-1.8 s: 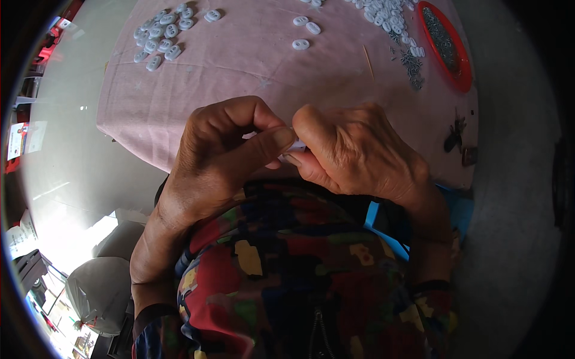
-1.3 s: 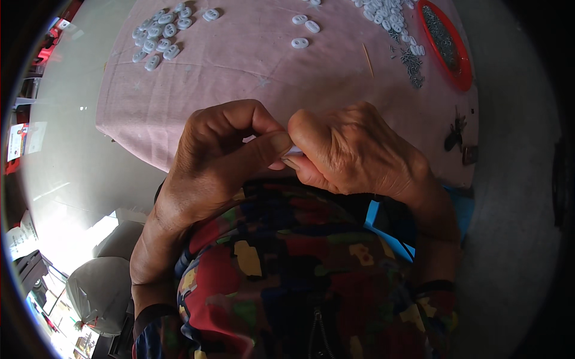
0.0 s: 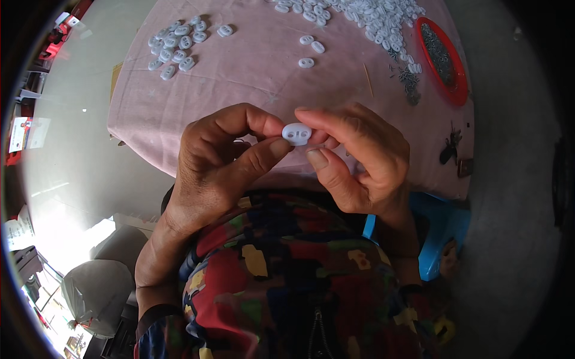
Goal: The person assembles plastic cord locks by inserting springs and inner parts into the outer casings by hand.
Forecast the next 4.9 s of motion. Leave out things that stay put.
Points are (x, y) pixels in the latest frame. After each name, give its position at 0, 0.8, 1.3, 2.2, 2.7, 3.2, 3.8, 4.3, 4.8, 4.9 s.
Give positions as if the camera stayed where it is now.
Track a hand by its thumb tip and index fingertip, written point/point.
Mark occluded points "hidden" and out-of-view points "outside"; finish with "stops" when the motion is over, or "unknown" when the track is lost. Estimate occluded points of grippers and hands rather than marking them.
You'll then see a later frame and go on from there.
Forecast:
white oval cord lock: (296, 134) (292, 123) (295, 154) (238, 90) hidden hidden hidden hidden hidden hidden
left hand: (283, 148)/(286, 136) (284, 139)/(283, 130) (275, 147)/(280, 139) (230, 105)/(225, 94) (169, 51)/(165, 44) (313, 64)/(317, 53) (307, 38)/(310, 31) (308, 15)/(310, 10) (295, 6)/(297, 2) (295, 10)/(297, 7)
right hand: (314, 145)/(306, 109) (309, 136)/(304, 118) (310, 150)/(315, 150) (438, 356)/outside unknown

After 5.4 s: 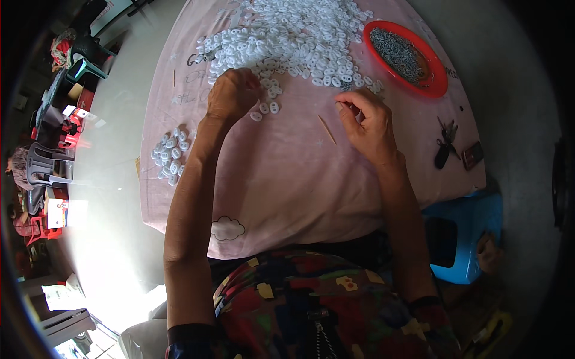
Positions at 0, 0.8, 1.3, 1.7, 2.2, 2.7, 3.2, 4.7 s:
white cord lock inner part: hidden (255, 157) (261, 184) (260, 187) (264, 191) (260, 187) (259, 189) (257, 192)
small metal spring: hidden (274, 152) (267, 181) (266, 185) stops
left hand: (257, 89)/(253, 84) (246, 161)/(252, 151) (252, 189)/(257, 180) (253, 193)/(255, 182) (258, 198)/(259, 187) (250, 192)/(255, 182) (250, 191)/(254, 183) (250, 196)/(254, 188)
right hand: (344, 103)/(341, 96) (281, 157)/(274, 145) (276, 182)/(268, 172) (278, 187)/(270, 178) (279, 189)/(270, 183) (275, 187)/(269, 174) (276, 190)/(267, 177) (280, 190)/(277, 183)

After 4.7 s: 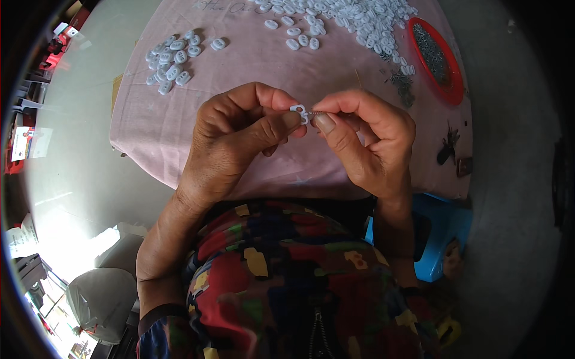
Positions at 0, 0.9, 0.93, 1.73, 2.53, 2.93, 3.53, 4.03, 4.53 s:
white cord lock inner part: (299, 114) (301, 119) (301, 119) (294, 112) (271, 99) (268, 95) (277, 101) stops
white oval cord lock casing: (293, 44) (293, 44) (293, 44) (293, 44) (293, 44) (292, 48) (317, 74) (305, 82) (303, 85)
small metal spring: (311, 113) (310, 117) (311, 118) (307, 111) (281, 96) (276, 90) (286, 97) stops
left hand: (291, 114)/(292, 109) (292, 121)/(295, 112) (292, 124)/(296, 114) (280, 115)/(288, 109) (264, 103)/(271, 100) (258, 96)/(264, 95) (265, 104)/(273, 99) (267, 104)/(273, 100) (270, 106)/(273, 101)
right hand: (326, 121)/(324, 111) (325, 122)/(323, 117) (325, 122)/(323, 117) (319, 118)/(313, 103) (308, 71)/(299, 71) (299, 51)/(296, 40) (322, 74)/(311, 63) (316, 87)/(309, 73) (316, 90)/(313, 81)

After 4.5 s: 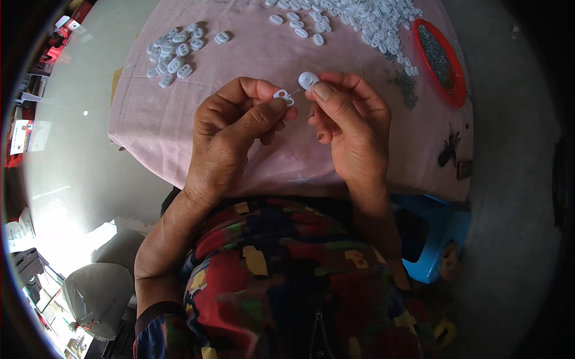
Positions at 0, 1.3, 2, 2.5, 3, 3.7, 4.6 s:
white cord lock inner part: (284, 98) (284, 101) (283, 103) (287, 102) (291, 105) (296, 114) (294, 121)
white oval cord lock casing: (309, 82) (299, 91) (297, 95) (294, 99) (295, 99) (300, 106) (299, 114)
left hand: (274, 101)/(278, 96) (273, 102)/(276, 102) (273, 105)/(276, 100) (277, 104)/(283, 99) (273, 102)/(285, 103) (268, 104)/(289, 105) (285, 109)/(290, 118)
right hand: (322, 87)/(319, 77) (308, 97)/(309, 87) (310, 102)/(307, 82) (308, 105)/(305, 87) (296, 121)/(305, 85) (297, 123)/(310, 94) (294, 133)/(305, 98)

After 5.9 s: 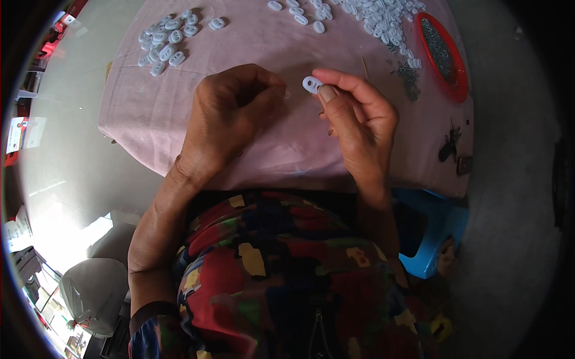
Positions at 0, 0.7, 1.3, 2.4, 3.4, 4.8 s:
white oval cord lock casing: (313, 85) (303, 76) (289, 59) (327, 54) (334, 41) (314, 28)
wooden toothpick: (366, 70) hidden hidden (347, 67) (358, 55) hidden
left hand: (281, 93)/(283, 89) (285, 73)/(294, 77) (274, 58)/(283, 59) (312, 51)/(323, 52) (326, 37)/(328, 38) (295, 28)/(291, 23)
right hand: (326, 91)/(320, 73) (306, 101)/(307, 84) (359, 74)/(366, 64) (354, 79)/(358, 72) (365, 64)/(368, 58) (352, 79)/(354, 75)

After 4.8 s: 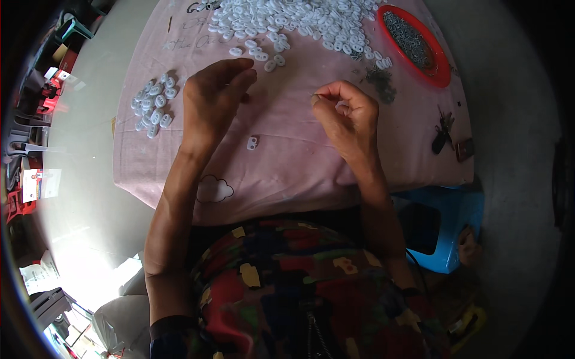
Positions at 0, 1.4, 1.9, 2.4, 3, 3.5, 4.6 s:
white cord lock inner part: (252, 143) (252, 143) (252, 143) (260, 139) (271, 133) (270, 135) (265, 135)
small metal spring: hidden (304, 108) (297, 108) (292, 107) (278, 128) (276, 130) (273, 128)
left hand: (250, 74)/(249, 68) (298, 114)/(299, 99) (273, 108)/(278, 104) (247, 145)/(248, 137) (262, 133)/(267, 127) (262, 137)/(263, 130) (258, 133)/(261, 128)
right hand: (316, 103)/(317, 99) (312, 120)/(313, 113) (292, 111)/(280, 91) (298, 113)/(296, 106) (288, 126)/(280, 120) (288, 125)/(279, 121) (286, 128)/(275, 116)

